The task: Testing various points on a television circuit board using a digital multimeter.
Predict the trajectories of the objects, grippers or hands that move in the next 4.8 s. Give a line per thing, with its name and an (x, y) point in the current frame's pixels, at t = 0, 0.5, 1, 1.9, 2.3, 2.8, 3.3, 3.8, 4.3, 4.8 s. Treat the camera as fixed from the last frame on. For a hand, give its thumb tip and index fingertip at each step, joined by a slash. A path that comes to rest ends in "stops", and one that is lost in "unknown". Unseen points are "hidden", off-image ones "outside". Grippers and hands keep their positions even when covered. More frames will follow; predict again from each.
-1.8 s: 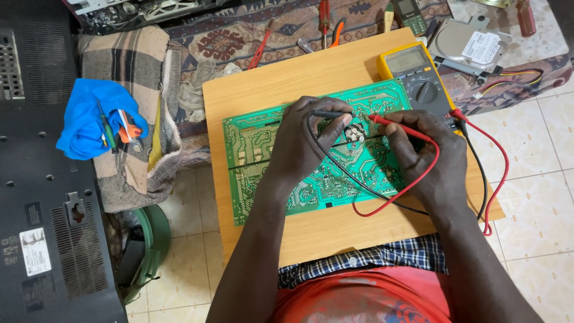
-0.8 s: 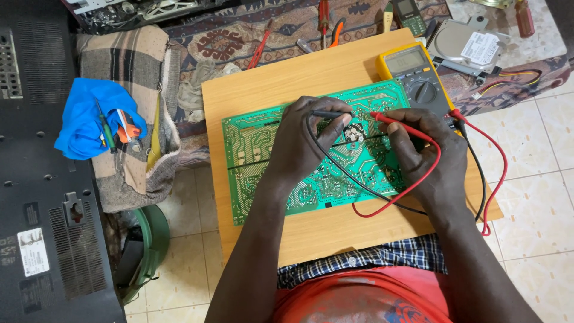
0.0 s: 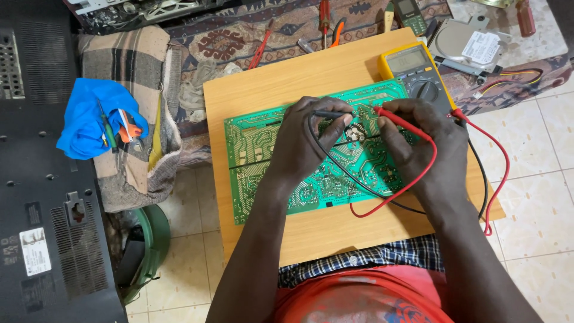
red multimeter probe: (402, 122) (399, 120) (400, 128) (397, 130) (397, 129) (397, 129) (397, 129) (398, 128) (398, 128) (417, 126)
right hand: (383, 121)/(386, 110) (397, 116)/(386, 108) (383, 125)/(389, 117) (379, 123)/(379, 110) (379, 121)/(378, 109) (379, 121)/(380, 111) (378, 121)/(379, 111) (378, 121)/(379, 111) (379, 121)/(380, 111) (399, 117)/(397, 109)

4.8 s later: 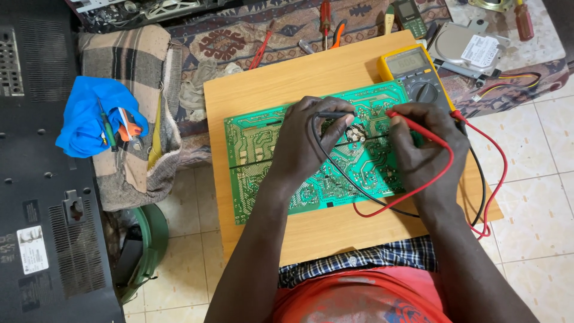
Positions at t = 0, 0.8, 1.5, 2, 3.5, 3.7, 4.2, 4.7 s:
green circuit board: (318, 151) (318, 153) (301, 153) stops
black multimeter probe: (333, 114) (328, 114) (341, 113) (340, 119) (347, 123) stops
red multimeter probe: (416, 127) (427, 117) (410, 125) (431, 130) (406, 133) stops
left hand: (350, 116)/(353, 109) (347, 116)/(349, 109) (358, 114)/(361, 102) (359, 117)/(360, 107) (361, 120)/(367, 107) stops
right hand: (398, 117)/(397, 109) (410, 110)/(410, 102) (390, 115)/(390, 109) (422, 115)/(417, 107) (392, 122)/(390, 116) stops

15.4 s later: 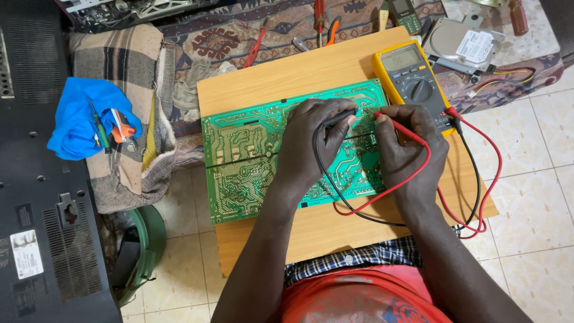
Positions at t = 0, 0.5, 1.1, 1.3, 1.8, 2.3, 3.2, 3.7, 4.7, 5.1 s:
green circuit board: (297, 149) (297, 149) (295, 151) (293, 148) (296, 128) (297, 111) stops
black multimeter probe: (337, 118) (334, 116) (325, 142) (323, 140) (325, 121) (328, 103) (335, 132) stops
red multimeter probe: (401, 127) (418, 124) (407, 135) (404, 129) (426, 118) (420, 118) (420, 131) (419, 131) (419, 129) (414, 127)
left hand: (351, 115)/(355, 100) (350, 113)/(353, 100) (342, 139)/(340, 123) (338, 137)/(338, 121) (340, 115)/(338, 100) (341, 96)/(340, 82) (349, 134)/(352, 123) (352, 139)/(358, 130) (349, 131)/(358, 121) (351, 133)/(358, 123)
right hand: (385, 115)/(384, 110) (400, 111)/(398, 105) (390, 120)/(392, 112) (387, 113)/(390, 106) (401, 105)/(405, 98) (391, 111)/(396, 104) (407, 126)/(402, 127) (405, 126)/(400, 128) (404, 121)/(399, 123) (397, 122)/(393, 121)

